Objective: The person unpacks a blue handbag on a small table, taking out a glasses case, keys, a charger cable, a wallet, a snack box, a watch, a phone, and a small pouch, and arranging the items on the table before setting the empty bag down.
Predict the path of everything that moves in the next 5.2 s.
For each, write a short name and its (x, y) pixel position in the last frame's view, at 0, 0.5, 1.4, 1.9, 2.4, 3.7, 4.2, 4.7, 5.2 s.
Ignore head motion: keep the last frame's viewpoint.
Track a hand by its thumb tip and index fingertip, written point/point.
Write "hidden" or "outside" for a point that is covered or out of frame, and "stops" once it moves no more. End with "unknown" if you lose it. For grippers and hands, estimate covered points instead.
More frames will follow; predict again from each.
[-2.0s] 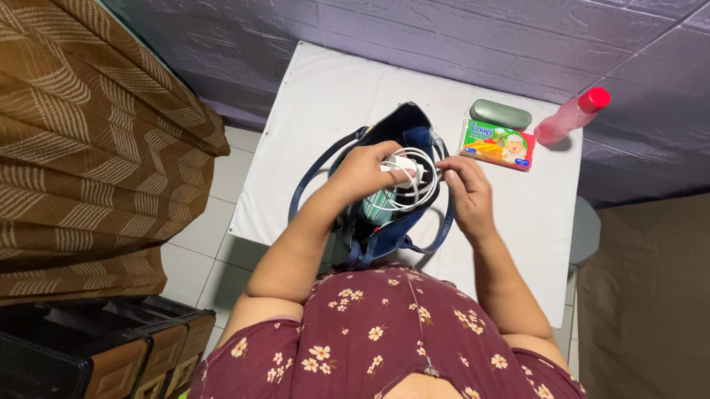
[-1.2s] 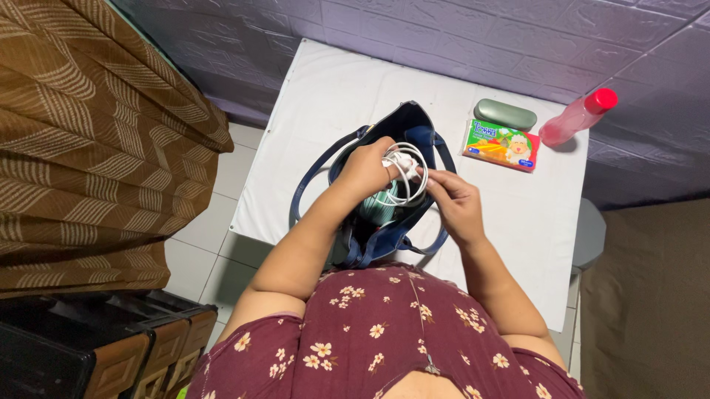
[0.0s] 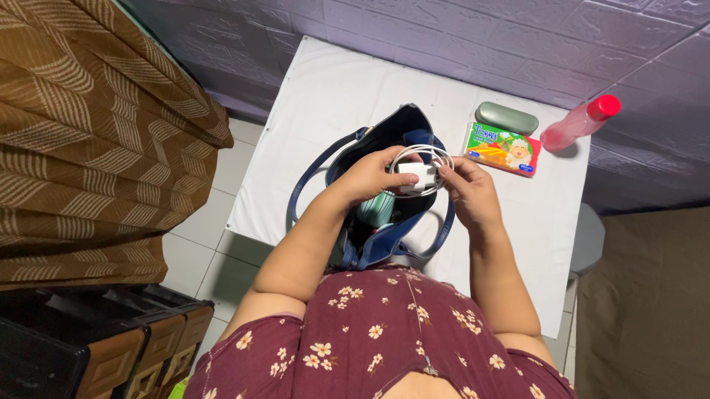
white charger with coiled cable: (419, 173) (414, 174) (445, 130) (426, 123) stops
black wallet: hidden hidden hidden hidden hidden (374, 160) (427, 162) (447, 162) (514, 189)
left hand: (415, 181)/(419, 164) (410, 176)/(415, 165) (399, 176)/(401, 160) (390, 181)/(392, 168) (364, 166)/(365, 158) (369, 192)/(357, 169) (398, 169)/(407, 130) (396, 145)/(411, 134) (419, 169)/(425, 154)
right hand: (444, 168)/(440, 162) (438, 171)/(432, 161) (440, 133)/(449, 121) (431, 120)/(439, 108) (473, 142)/(473, 121) (407, 199)/(408, 174) (424, 206)/(408, 183) (485, 204)/(526, 150) (546, 198)/(554, 193)

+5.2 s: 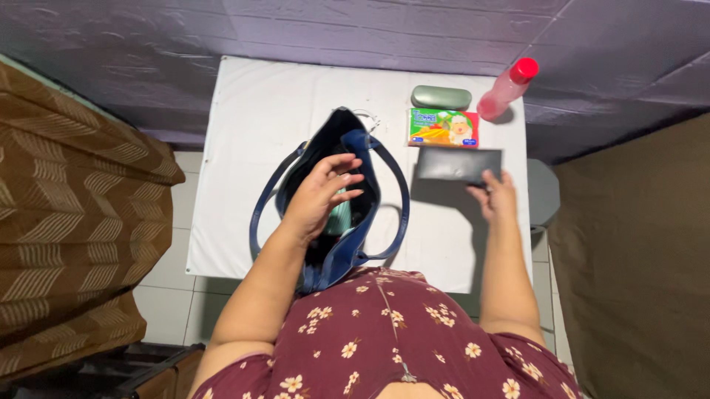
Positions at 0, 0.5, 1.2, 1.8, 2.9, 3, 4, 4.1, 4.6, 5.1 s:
blue handbag: (331, 205) (331, 205) (323, 207) (316, 207) (320, 231) (320, 231) (312, 185) stops
black wallet: (458, 166) (443, 176) (442, 165) (446, 160) stops
black smartphone: hidden hidden hidden hidden (363, 193) (359, 187) (343, 106) (332, 107) (325, 118) (333, 116)
left hand: (348, 176)/(352, 158) (332, 175)/(336, 161) (310, 188)/(311, 174) (311, 197)/(312, 195) (343, 179)/(362, 148) (326, 175)/(361, 141) (336, 219)/(344, 214) (338, 223)/(345, 218) (343, 223)/(354, 217) (343, 225)/(354, 218)
right hand: (487, 168)/(494, 161) (418, 188)/(437, 164) (409, 174)/(428, 151) (326, 248)/(320, 234) (382, 213)/(366, 205) (387, 211)/(373, 198) (352, 124)/(353, 115) (340, 129)/(341, 120) (335, 139)/(340, 139) (339, 139)/(346, 141)

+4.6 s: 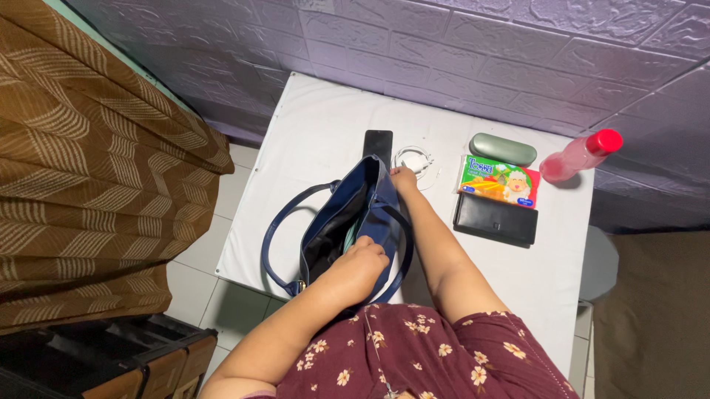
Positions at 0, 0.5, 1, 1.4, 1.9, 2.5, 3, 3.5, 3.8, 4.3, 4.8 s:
blue handbag: (351, 224) (351, 226) (344, 255) (359, 259) (359, 254) (363, 260) (349, 266) stops
keys with blue keychain: (352, 289) (352, 289) (352, 289) (352, 289) hidden hidden (377, 244) (396, 240) (406, 251) (447, 246) (460, 228)
left hand: (371, 271)/(383, 266) (371, 272)/(383, 267) (360, 234)/(371, 230) (359, 244)/(361, 242) (402, 268)/(412, 253) (388, 271)/(386, 264) (378, 231)/(375, 237) (389, 250)/(394, 232) (399, 239)/(410, 230) (420, 250)/(433, 218) (449, 224)/(455, 195)
right hand: (381, 172)/(387, 173) (386, 173)/(392, 176) (428, 179)/(429, 165) (381, 296)/(394, 295) (377, 303)/(386, 299) (378, 302)/(387, 300) (395, 268)/(392, 266) (413, 240)/(410, 227) (465, 228)/(467, 217) (451, 259)/(458, 236) (468, 236)/(466, 218)

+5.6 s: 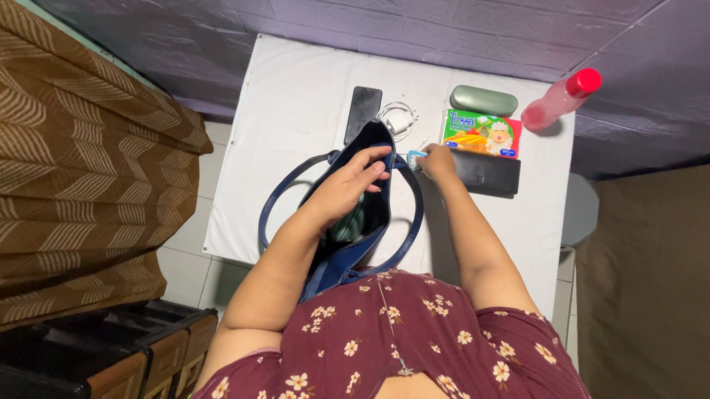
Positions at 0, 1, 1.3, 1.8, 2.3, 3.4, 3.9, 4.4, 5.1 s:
blue handbag: (349, 216) (330, 217) (332, 222) (332, 221) (325, 246) (325, 246) (325, 246) (325, 246) (344, 208)
gold wristwatch: hidden hidden hidden hidden (378, 197) (425, 220) (425, 196) (436, 180) (406, 171)
left hand: (380, 165)/(390, 151) (364, 227)/(364, 225) (389, 218)/(389, 210) (377, 224)/(377, 214) (369, 189)/(381, 181) (415, 228)/(429, 216) (411, 178)/(406, 169) (432, 189)/(427, 153) (376, 204)/(388, 167)
right hand: (416, 159)/(423, 154) (362, 257)/(372, 250) (368, 256)/(378, 254) (368, 252)/(374, 249) (393, 215)/(393, 179) (434, 226)/(435, 222) (453, 194)/(458, 190) (451, 186)/(447, 185) (400, 171)/(406, 177)

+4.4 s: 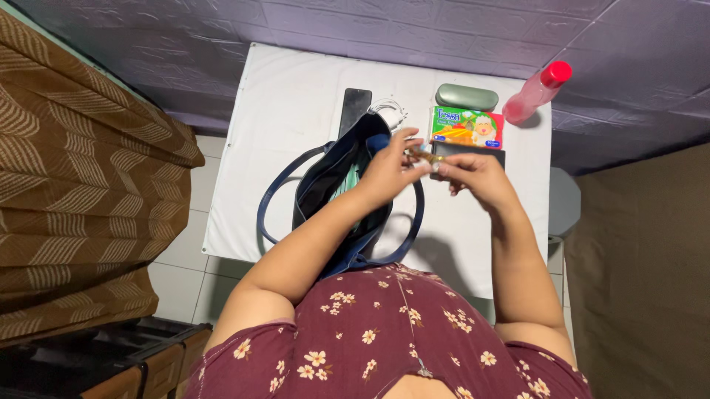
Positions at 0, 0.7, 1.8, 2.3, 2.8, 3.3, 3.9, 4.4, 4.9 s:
blue handbag: (344, 194) (348, 175) (339, 187) (337, 196) (331, 205) stops
gold wristwatch: (430, 160) (399, 161) (408, 160) stops
mint striped unicorn pouch: (347, 186) hidden (350, 189) (344, 202) (343, 185) (415, 178) (426, 152) (397, 127) (410, 50)
left hand: (427, 170)/(420, 136) (375, 188)/(384, 152) (352, 219)/(341, 211) (343, 205)/(341, 201) (338, 162)/(341, 181) (320, 138)/(304, 108) (370, 176)/(364, 122) (357, 165)/(341, 85) (350, 123)/(351, 105)
right hand: (443, 168)/(440, 169) (394, 165)/(399, 170) (355, 221)/(361, 214) (364, 205)/(367, 202) (348, 238)/(358, 160) (468, 208)/(445, 163) (471, 188)/(512, 97) (426, 159)/(415, 95) (425, 60)/(404, 41)

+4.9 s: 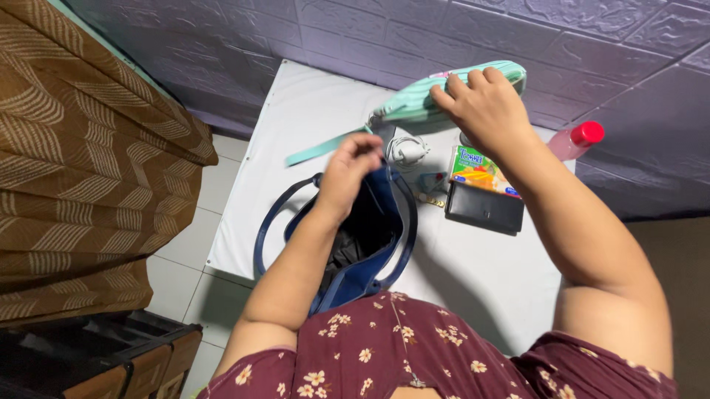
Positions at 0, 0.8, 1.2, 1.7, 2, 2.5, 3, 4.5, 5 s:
blue handbag: (349, 242) (346, 202) (347, 209) (353, 221) (354, 235) (367, 224) (378, 225) (373, 216) (373, 219)
mint striped unicorn pouch: (446, 95) (420, 100) (422, 100) (431, 106) stops
left hand: (376, 158)/(380, 141) (396, 187)/(403, 172) (396, 190)/(402, 174) (355, 205)/(359, 190) (317, 213)/(333, 198) (350, 186)/(361, 164) (341, 283)/(364, 255) (368, 328)/(378, 321) (353, 358)/(362, 351)
right hand: (460, 107)/(441, 87) (425, 118)/(424, 88) (434, 111)/(442, 73) (393, 264)/(377, 254) (401, 269)/(394, 266) (351, 303)/(351, 285) (382, 257)/(378, 252) (383, 299)/(380, 291) (380, 240)/(378, 239)

